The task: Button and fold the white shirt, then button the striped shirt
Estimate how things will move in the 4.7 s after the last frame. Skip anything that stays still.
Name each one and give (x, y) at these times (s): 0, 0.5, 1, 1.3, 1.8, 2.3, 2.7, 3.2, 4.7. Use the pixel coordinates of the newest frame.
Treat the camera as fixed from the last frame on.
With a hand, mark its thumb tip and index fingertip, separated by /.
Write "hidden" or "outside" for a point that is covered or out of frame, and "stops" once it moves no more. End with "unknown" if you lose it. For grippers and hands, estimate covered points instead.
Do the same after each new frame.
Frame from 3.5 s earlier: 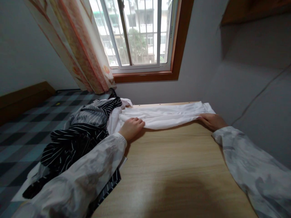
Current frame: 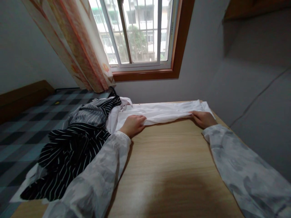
white shirt: (166, 113) (166, 113) (166, 115) (167, 115) (167, 115) (168, 116) (168, 116) (167, 117) (168, 119)
left hand: (146, 126)/(145, 123) (126, 123)/(129, 124) (142, 121)/(141, 119) (152, 125)/(152, 118) (153, 125)/(155, 117) (150, 125)/(151, 117) (145, 120)/(146, 113) (151, 116)/(148, 109) (144, 132)/(141, 125)
right hand: (190, 115)/(187, 114) (201, 120)/(191, 117) unknown

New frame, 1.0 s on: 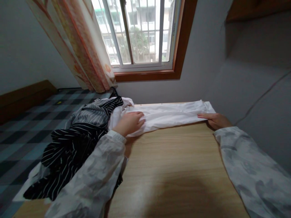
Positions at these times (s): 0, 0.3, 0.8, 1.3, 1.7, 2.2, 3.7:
left hand: (144, 121)/(143, 120) (153, 126)/(154, 118) (155, 126)/(157, 118) (152, 125)/(153, 118) (147, 120)/(148, 113) (153, 117)/(150, 110) (145, 132)/(143, 125)

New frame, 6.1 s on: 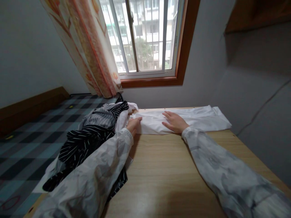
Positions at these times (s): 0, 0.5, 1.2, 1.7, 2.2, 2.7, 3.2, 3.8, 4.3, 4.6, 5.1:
white shirt: (183, 119) (182, 119) (184, 121) (191, 119) (193, 119) stops
right hand: (163, 123)/(162, 114) (158, 122)/(159, 115) (158, 124)/(159, 116) (171, 108)/(164, 111) (170, 112)/(167, 114) (171, 113)/(168, 116) (167, 119)/(167, 112) (172, 113)/(171, 113) unknown

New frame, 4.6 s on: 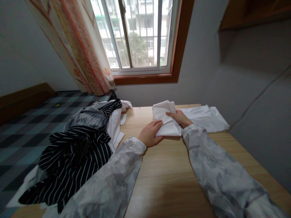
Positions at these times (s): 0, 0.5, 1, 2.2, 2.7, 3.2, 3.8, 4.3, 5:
white shirt: (189, 117) (190, 117) (189, 117) (192, 118) (182, 122) (180, 124) (173, 128) (169, 128) (173, 130)
left hand: (166, 138)/(165, 125) (160, 127)/(161, 123) (158, 128)/(155, 124) (155, 131)/(155, 130) (158, 139)/(155, 139) (158, 123)/(155, 123) (149, 119)/(145, 121) (143, 115)/(141, 117) (144, 113)/(143, 110)
right hand: (166, 114)/(167, 114) (168, 111)/(169, 110) (166, 110)/(168, 108) (171, 111)/(174, 110) (170, 112)/(171, 111) (171, 114)/(171, 113) (163, 117)/(164, 116) (164, 116)/(166, 112) (157, 121)/(160, 117)

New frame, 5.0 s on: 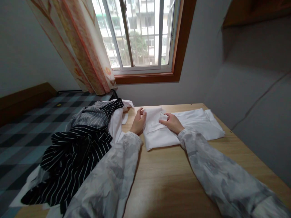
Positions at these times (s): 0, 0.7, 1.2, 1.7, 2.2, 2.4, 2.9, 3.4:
white shirt: (175, 130) (177, 133) (175, 129) (166, 124) (166, 124) (166, 124) (164, 123) (165, 122)
left hand: (146, 113)/(145, 109) (151, 118)/(148, 121) (149, 117)/(147, 122) (148, 121)/(145, 126) (148, 117)/(147, 122) (147, 115)/(146, 121) stops
right hand: (159, 121)/(162, 117) (172, 115)/(174, 114) (184, 134)/(185, 130) (174, 118)/(174, 120) (173, 119)/(174, 118) (185, 120)/(182, 118) (184, 126)/(179, 131) (181, 121)/(180, 120)

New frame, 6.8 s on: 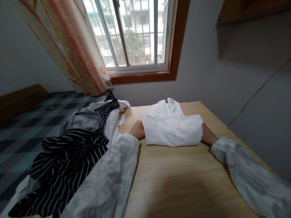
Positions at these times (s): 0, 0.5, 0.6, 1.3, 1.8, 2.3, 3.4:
left hand: (151, 130)/(151, 131) (152, 127)/(152, 128) (153, 126)/(152, 126) (150, 119)/(150, 121) (149, 116)/(149, 116) (150, 125)/(148, 127) (152, 120)/(153, 120)

